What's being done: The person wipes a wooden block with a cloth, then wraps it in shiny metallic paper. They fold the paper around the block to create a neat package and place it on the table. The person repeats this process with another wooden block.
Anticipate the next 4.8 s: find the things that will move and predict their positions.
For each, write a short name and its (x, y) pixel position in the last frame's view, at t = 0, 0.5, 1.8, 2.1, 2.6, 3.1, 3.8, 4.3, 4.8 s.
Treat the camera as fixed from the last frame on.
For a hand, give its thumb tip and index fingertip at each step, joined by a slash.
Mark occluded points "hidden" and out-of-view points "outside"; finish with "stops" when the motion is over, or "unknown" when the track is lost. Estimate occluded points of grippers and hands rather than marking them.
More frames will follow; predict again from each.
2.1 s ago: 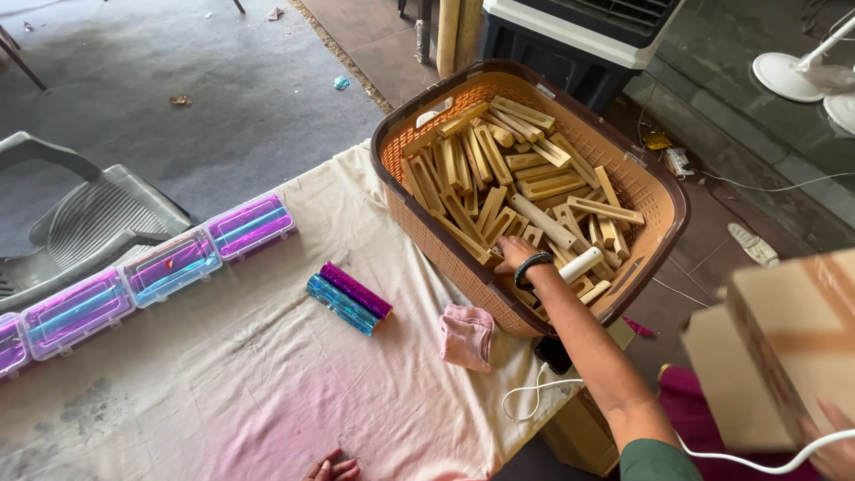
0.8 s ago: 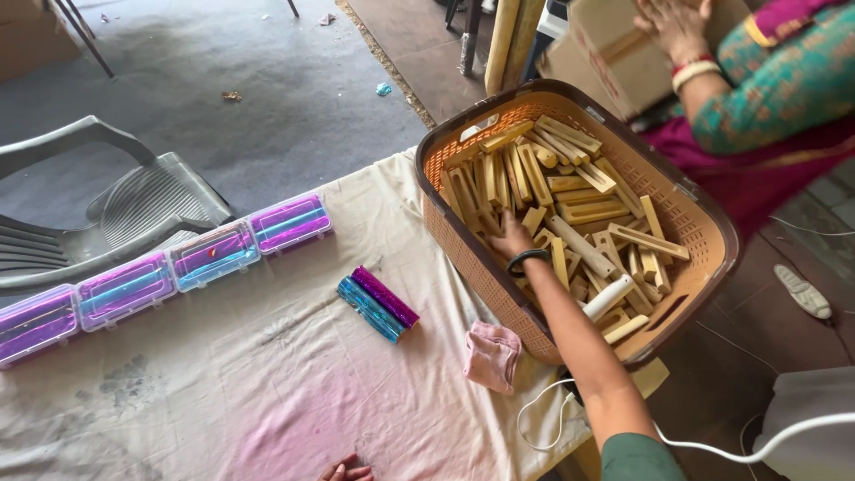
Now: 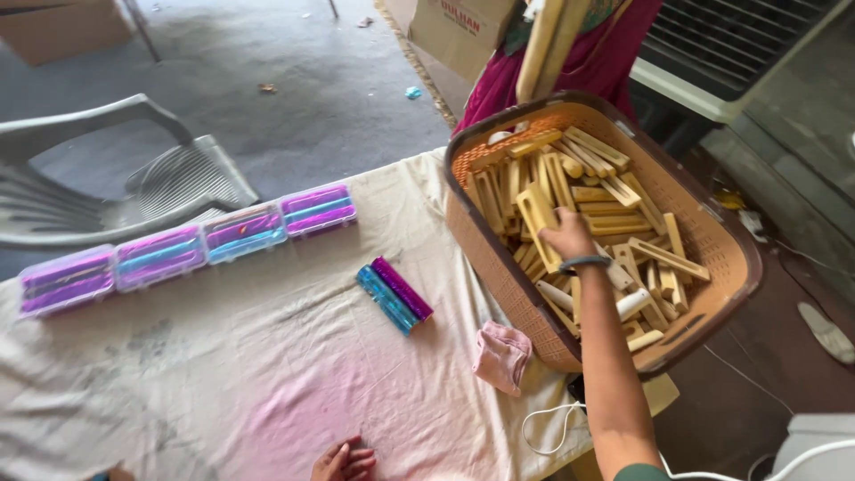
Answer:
pink cloth: (502, 357) (502, 357) (364, 415) (333, 399) (334, 404) (342, 432) (319, 445) (324, 391) (326, 435)
slotted wooden block: (534, 230) (373, 409) (329, 443) (332, 450) (329, 421) (337, 412) (332, 404) (320, 426) (322, 420)
slotted wooden block: (546, 219) (387, 396) (410, 377) stops
left hand: (346, 443)/(358, 435) (336, 433)/(361, 427) (314, 462)/(335, 451) (321, 461)/(329, 440) (330, 455)/(330, 433) (338, 450)/(338, 433) (334, 448)/(343, 437) (309, 459)/(323, 447) (322, 459)/(323, 441)
right hand: (540, 230)/(550, 212) (379, 410)/(376, 398) (369, 420)/(359, 428) (326, 426)/(332, 425) (340, 438)/(329, 439) (342, 456)/(332, 442) (329, 466)/(309, 463) (335, 390)/(323, 391) (313, 447)/(312, 428)

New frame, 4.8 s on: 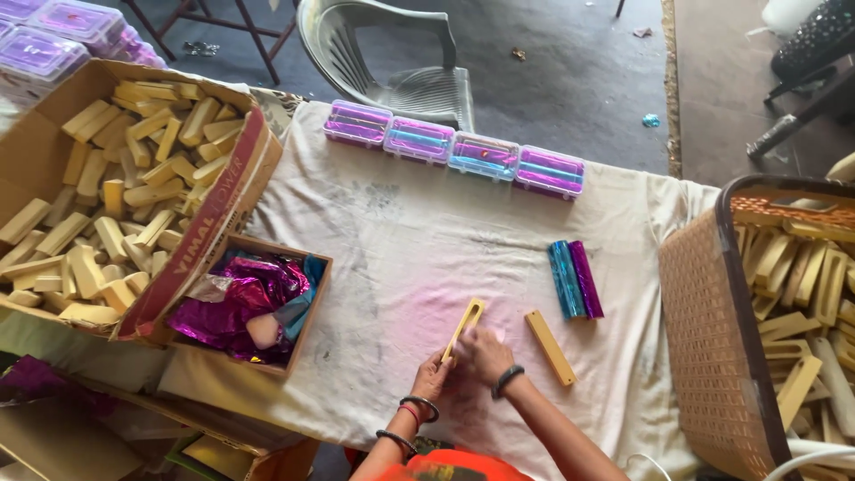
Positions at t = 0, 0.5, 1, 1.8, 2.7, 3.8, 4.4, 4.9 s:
pink cloth: (478, 339) (467, 347) (454, 346) (492, 304) (462, 342) (491, 296) (497, 300) (503, 305)
slotted wooden block: (464, 330) (467, 333) (469, 329) (460, 333) (461, 325) (459, 334) (466, 336) (486, 320)
left hand: (451, 357)/(455, 346) (449, 353)/(450, 341) (435, 344)/(445, 345) (440, 336)/(455, 354) (433, 332)/(444, 352) (443, 333)/(453, 360) (455, 328)/(465, 344) (472, 325)/(489, 343)
right hand: (461, 342)/(466, 328) (475, 356)/(467, 335) (447, 364)/(443, 347) (492, 306)/(494, 292) (452, 363)/(441, 348) (480, 308)/(476, 295) (484, 308)/(475, 299) (509, 315)/(507, 307)

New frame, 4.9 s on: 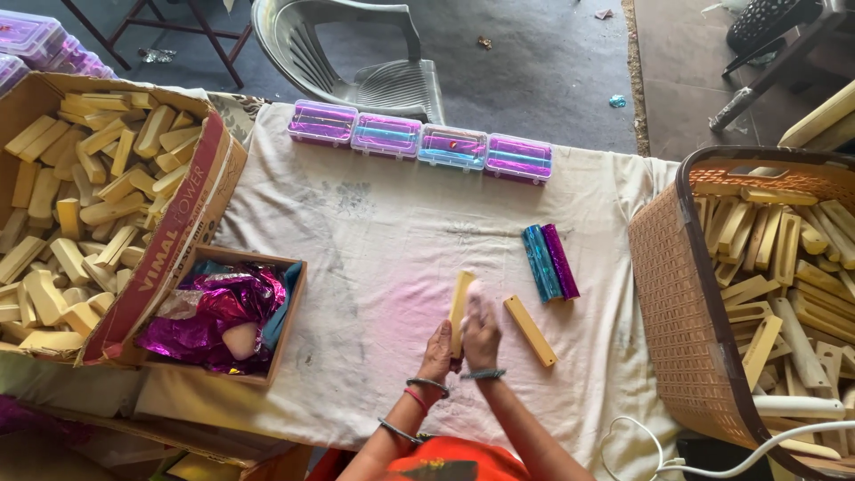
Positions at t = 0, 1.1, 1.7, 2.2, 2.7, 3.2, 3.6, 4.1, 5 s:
pink cloth: (474, 297) (447, 309) (444, 337) (435, 356) (460, 298) (450, 327) (459, 362) (461, 333) (487, 311)
slotted wooden block: (458, 313) (449, 321) (433, 341) (422, 319) (423, 335) (432, 328) (424, 310) (428, 305) (454, 331)
left hand: (445, 319)/(463, 335) (436, 314)/(450, 304) (425, 310)/(446, 308) (412, 295)/(428, 288) (423, 304)/(437, 310) (435, 299)/(446, 290) (413, 284)/(420, 270) (419, 292)/(397, 277) (450, 343)/(432, 347)
right hand: (481, 306)/(479, 298) (440, 320)/(440, 302) (435, 349)/(433, 331) (429, 367)/(427, 349) (446, 325)/(438, 313) (446, 341)/(444, 310) (455, 360)/(449, 349) (452, 344)/(457, 321) (476, 324)/(473, 307)

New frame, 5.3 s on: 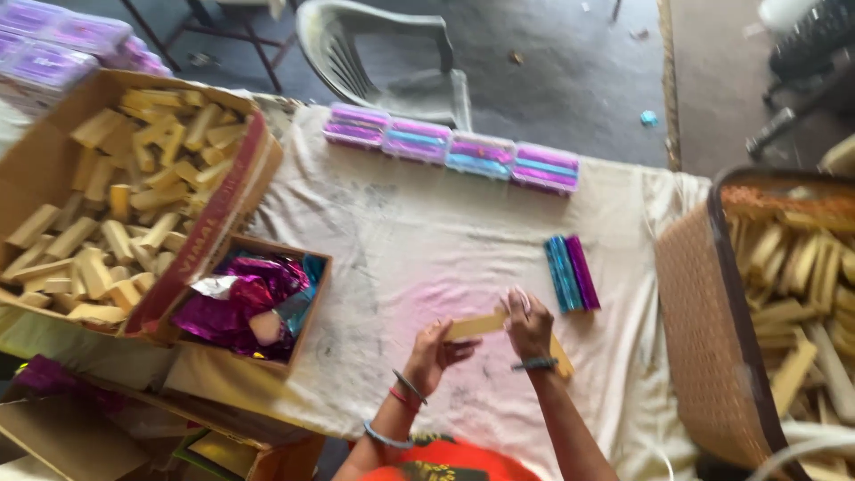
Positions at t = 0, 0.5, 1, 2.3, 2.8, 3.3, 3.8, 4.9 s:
pink cloth: (516, 303) (506, 330) (543, 346) (490, 308) (473, 325) (467, 339) (479, 336) (493, 334)
slotted wooden block: (477, 326) (464, 317) (422, 302) stops
slotted wooden block: (558, 355) (558, 355) (527, 328) (468, 362) (462, 342) (455, 329) (459, 327) (468, 320)
left hand: (447, 318)/(460, 323) (435, 314)/(439, 321) (419, 308)/(403, 302) (472, 338)/(485, 334) (452, 322)/(468, 327) (445, 318)/(464, 310) (457, 324)/(463, 308) (466, 324)/(472, 311)
right hand: (510, 291)/(506, 291) (507, 333)/(512, 318) (531, 351)/(545, 336) (480, 305)/(483, 298) (466, 333)/(467, 320) (464, 344)/(464, 331) (469, 338)/(471, 330) (483, 314)/(484, 315)

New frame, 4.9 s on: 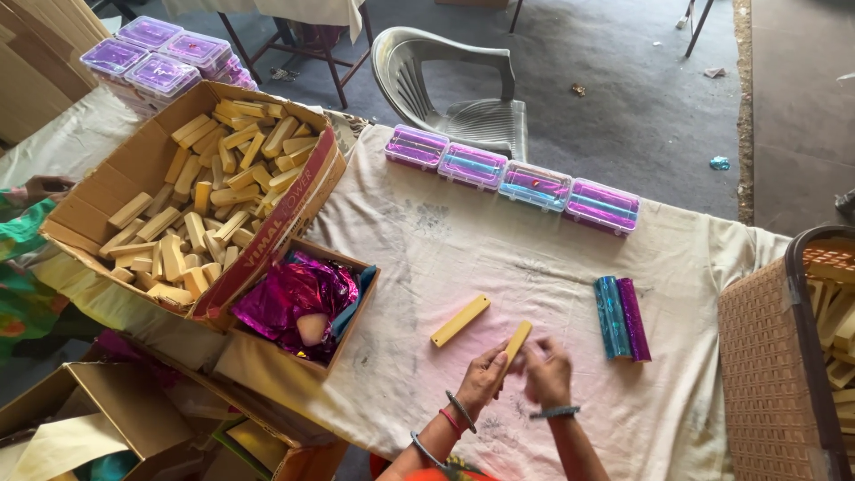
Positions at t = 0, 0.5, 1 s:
pink cloth: (533, 367) (508, 407) (513, 330)
left hand: (505, 353)/(513, 340) (498, 345)/(504, 329) (473, 326)/(511, 328)
right hand: (524, 345)/(525, 346) (494, 378)/(497, 386) (506, 332)/(511, 318)

